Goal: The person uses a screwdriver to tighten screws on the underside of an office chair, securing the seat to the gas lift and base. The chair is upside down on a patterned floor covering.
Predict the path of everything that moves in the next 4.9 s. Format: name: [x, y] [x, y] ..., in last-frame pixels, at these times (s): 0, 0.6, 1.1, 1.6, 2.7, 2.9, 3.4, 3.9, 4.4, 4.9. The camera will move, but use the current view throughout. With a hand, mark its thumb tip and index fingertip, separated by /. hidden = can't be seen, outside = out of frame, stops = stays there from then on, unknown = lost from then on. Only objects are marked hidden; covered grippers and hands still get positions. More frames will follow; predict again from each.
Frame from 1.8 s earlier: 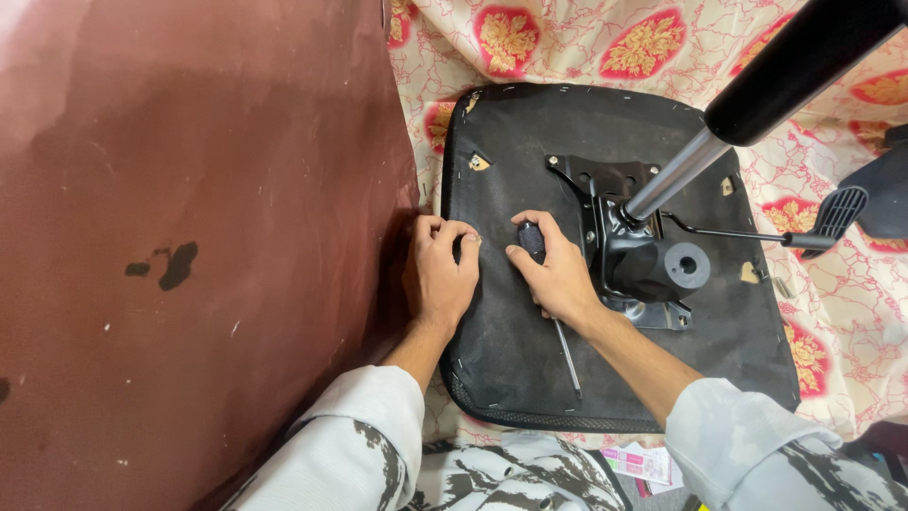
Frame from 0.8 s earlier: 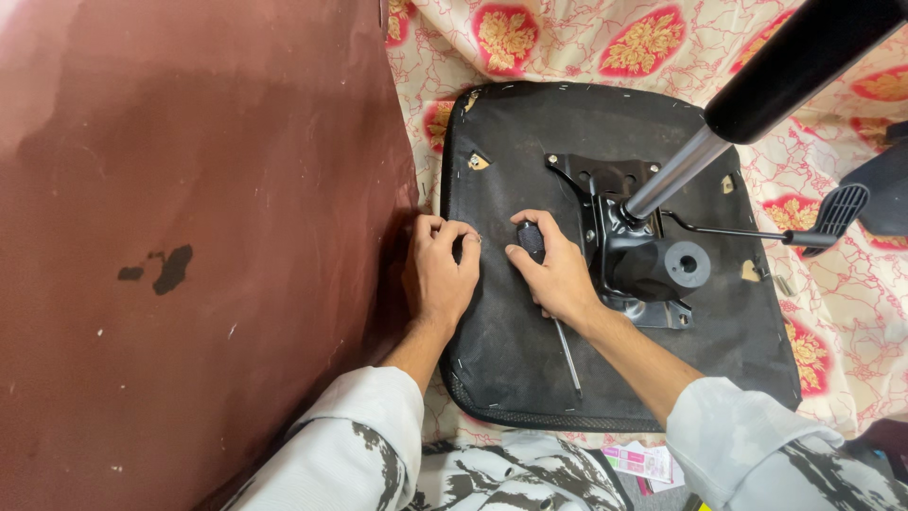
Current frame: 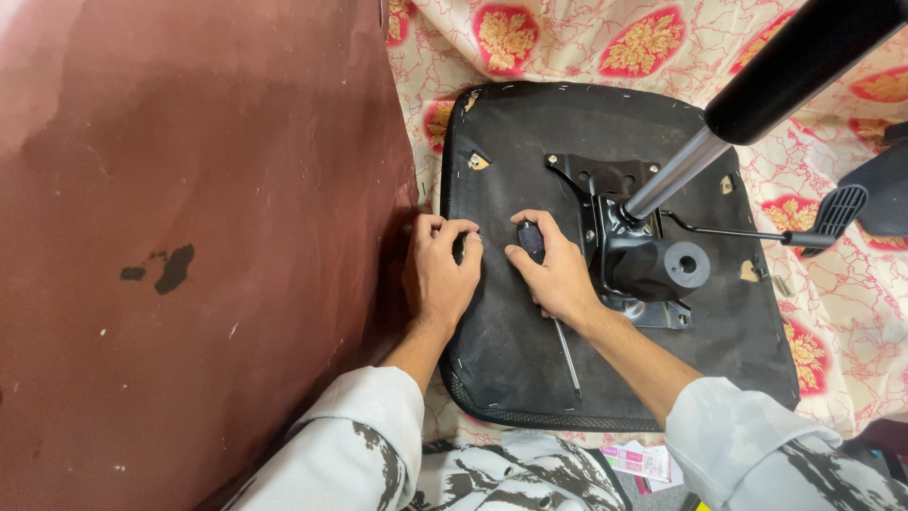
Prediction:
right hand: [509, 250]/[515, 220] [509, 249]/[516, 221] [509, 250]/[516, 221] [510, 250]/[517, 220] [509, 250]/[517, 221] [509, 251]/[516, 220] [508, 251]/[517, 221] [508, 251]/[515, 221] [508, 250]/[517, 220] [492, 221]/[501, 230]

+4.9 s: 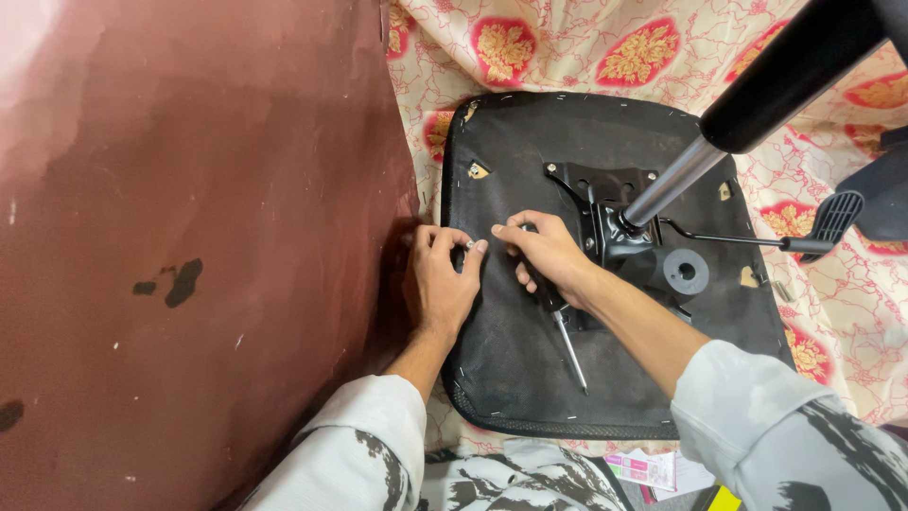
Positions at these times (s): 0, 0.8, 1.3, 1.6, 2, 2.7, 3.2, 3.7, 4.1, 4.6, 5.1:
black-handled screwdriver: [552, 302] [499, 238] [501, 239] [498, 240] [504, 244] stops
right hand: [492, 228]/[502, 236] [460, 244]/[466, 232] [463, 253]/[476, 236] [466, 250]/[467, 238] [461, 247]/[482, 237] [460, 244]/[479, 241] [467, 242]/[467, 236] [458, 240]/[477, 239] [473, 251]/[461, 238] [462, 242]/[471, 238] [471, 247]/[464, 235]

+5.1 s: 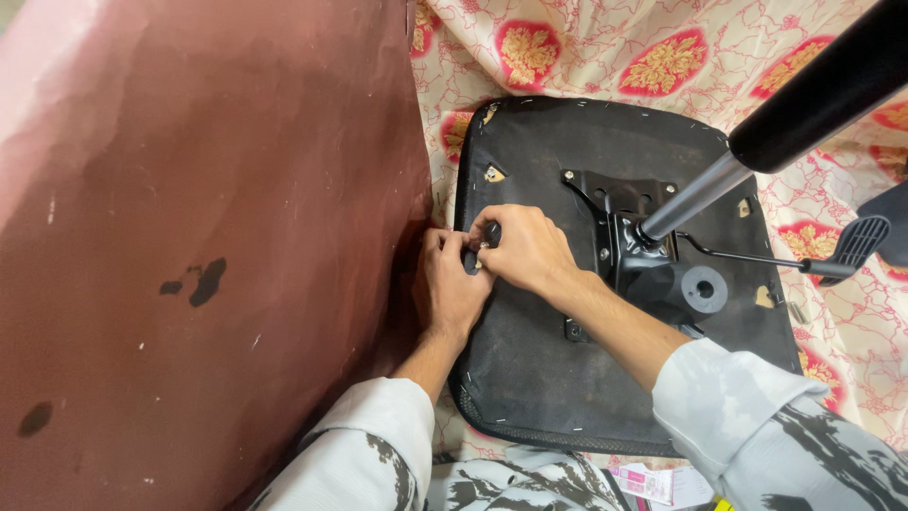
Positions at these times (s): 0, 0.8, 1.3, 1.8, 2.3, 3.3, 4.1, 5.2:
black-handled screwdriver: [516, 251] [519, 252] [519, 252] [524, 250] [518, 251] [563, 263] [611, 333] [834, 416]
small silver screw: [478, 248] [477, 248] [476, 248] [475, 244] [477, 248] [510, 254] [525, 289] [744, 326]
left hand: [488, 254]/[473, 245] [488, 253]/[473, 245] [487, 253]/[473, 245] [487, 250]/[472, 247] [488, 254]/[472, 245] [490, 255]/[479, 256] [481, 252]/[480, 236] [663, 263]/[664, 249]
right hand: [484, 250]/[478, 237] [484, 250]/[477, 240] [485, 252]/[479, 242] [473, 248]/[492, 245] [485, 250]/[478, 243] [517, 258]/[523, 251] [541, 305]/[539, 296] [777, 347]/[765, 338]

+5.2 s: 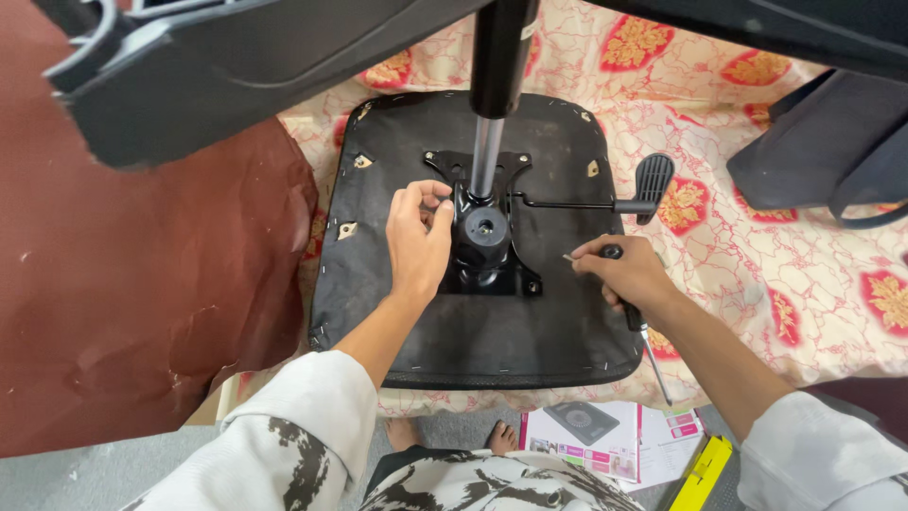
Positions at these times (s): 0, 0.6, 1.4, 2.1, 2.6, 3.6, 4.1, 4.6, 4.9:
black-handled screwdriver: [634, 317] [680, 322] [521, 267] [498, 235] [426, 223] [394, 206] [411, 248] [426, 277] [429, 279]
small silver screw: [567, 257] [652, 257] stops
left hand: [447, 206]/[446, 195] [464, 201]/[482, 213] [463, 201]/[483, 204] [351, 286]/[335, 268] [340, 265]/[325, 250] [355, 209]/[338, 185] [353, 193]/[347, 168] stops
right hand: [580, 266]/[577, 262] [650, 259]/[661, 255] [491, 268]/[498, 270] [479, 238]/[473, 171] [400, 201]/[418, 153] [385, 158]/[397, 127] [392, 199]/[406, 178] [384, 244]/[393, 223] [384, 246]/[394, 225]

